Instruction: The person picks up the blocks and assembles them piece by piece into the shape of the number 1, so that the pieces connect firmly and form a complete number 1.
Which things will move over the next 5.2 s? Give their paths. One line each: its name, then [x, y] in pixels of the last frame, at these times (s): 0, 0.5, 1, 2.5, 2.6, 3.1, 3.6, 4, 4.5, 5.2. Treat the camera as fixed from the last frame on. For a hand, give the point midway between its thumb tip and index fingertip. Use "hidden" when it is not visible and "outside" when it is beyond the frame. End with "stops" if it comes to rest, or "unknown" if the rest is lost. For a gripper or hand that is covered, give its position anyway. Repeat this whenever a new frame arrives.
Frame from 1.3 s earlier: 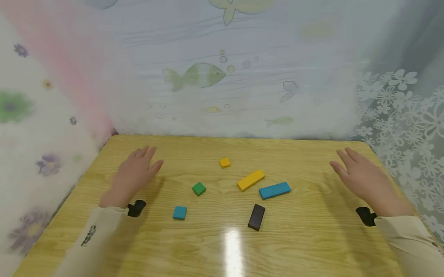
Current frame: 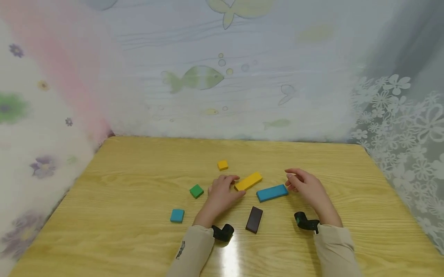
long yellow block: [248, 182] [250, 185] [249, 186] [239, 188] [239, 188] [238, 190] [235, 199] [234, 202] [238, 215] [240, 220]
dark brown block: [255, 219] [255, 219] [255, 219] [253, 219] [253, 219] [253, 219] [254, 219] [258, 206] [256, 188] [254, 193]
left hand: [241, 184] [242, 189] [241, 189] [232, 191] [231, 192] [230, 193] [226, 201] [226, 205] [229, 218] [231, 220]
right hand: [284, 173] [275, 180] [266, 192] [249, 207] [248, 208] [246, 212] [247, 211] [250, 198] [253, 179] [251, 186]

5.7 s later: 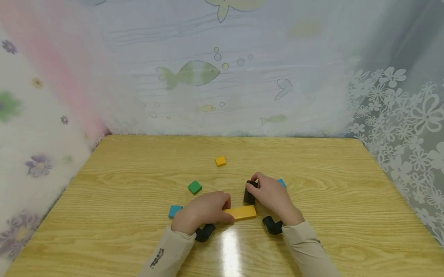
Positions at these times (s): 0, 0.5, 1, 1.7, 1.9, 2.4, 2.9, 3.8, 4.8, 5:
dark brown block: [250, 192] [245, 194] [245, 197] [243, 197] stops
right hand: [247, 184] [243, 186] [240, 190] stops

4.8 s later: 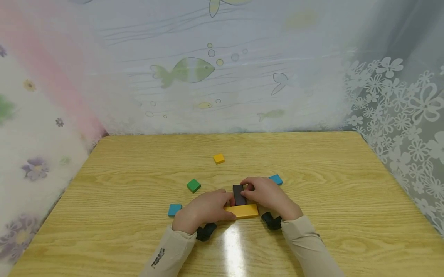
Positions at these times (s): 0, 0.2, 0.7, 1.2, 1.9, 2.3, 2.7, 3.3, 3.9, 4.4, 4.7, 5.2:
right hand: [239, 189] [240, 189] [241, 190] [241, 188] [249, 177] [259, 173] [263, 176] [262, 182] [268, 180] [271, 181] [268, 180] [265, 175]

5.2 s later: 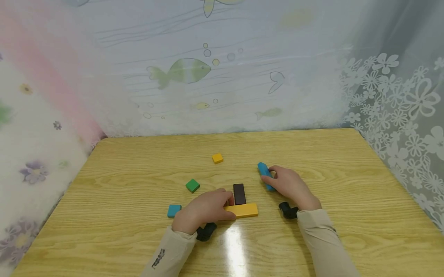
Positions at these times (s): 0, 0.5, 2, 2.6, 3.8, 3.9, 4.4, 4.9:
long blue block: [266, 176] [266, 175] [257, 173] [255, 172] [249, 178] stops
right hand: [263, 174] [263, 172] [258, 170] [254, 170] [246, 175] [246, 176] [246, 177] [244, 181]

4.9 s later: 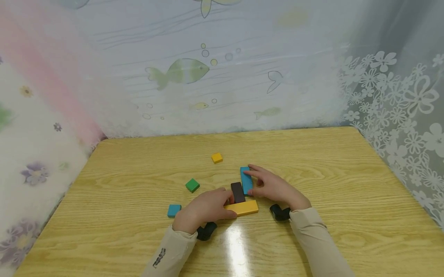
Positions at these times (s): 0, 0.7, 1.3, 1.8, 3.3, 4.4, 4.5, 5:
long blue block: [247, 181] [245, 172] [239, 171] stops
right hand: [243, 181] [244, 177] [242, 175] [239, 173] [232, 167] [234, 166] stops

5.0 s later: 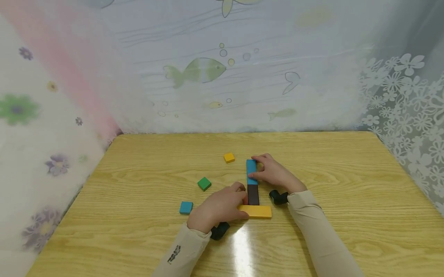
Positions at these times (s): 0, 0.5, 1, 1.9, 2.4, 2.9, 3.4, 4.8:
small yellow square block: [229, 157] [229, 157] [229, 157] [229, 157] [229, 157] [229, 157] [229, 157] [254, 148]
right hand: [248, 165] [252, 164] [252, 164] [252, 157] [238, 154] [227, 154] [226, 158] [251, 148]

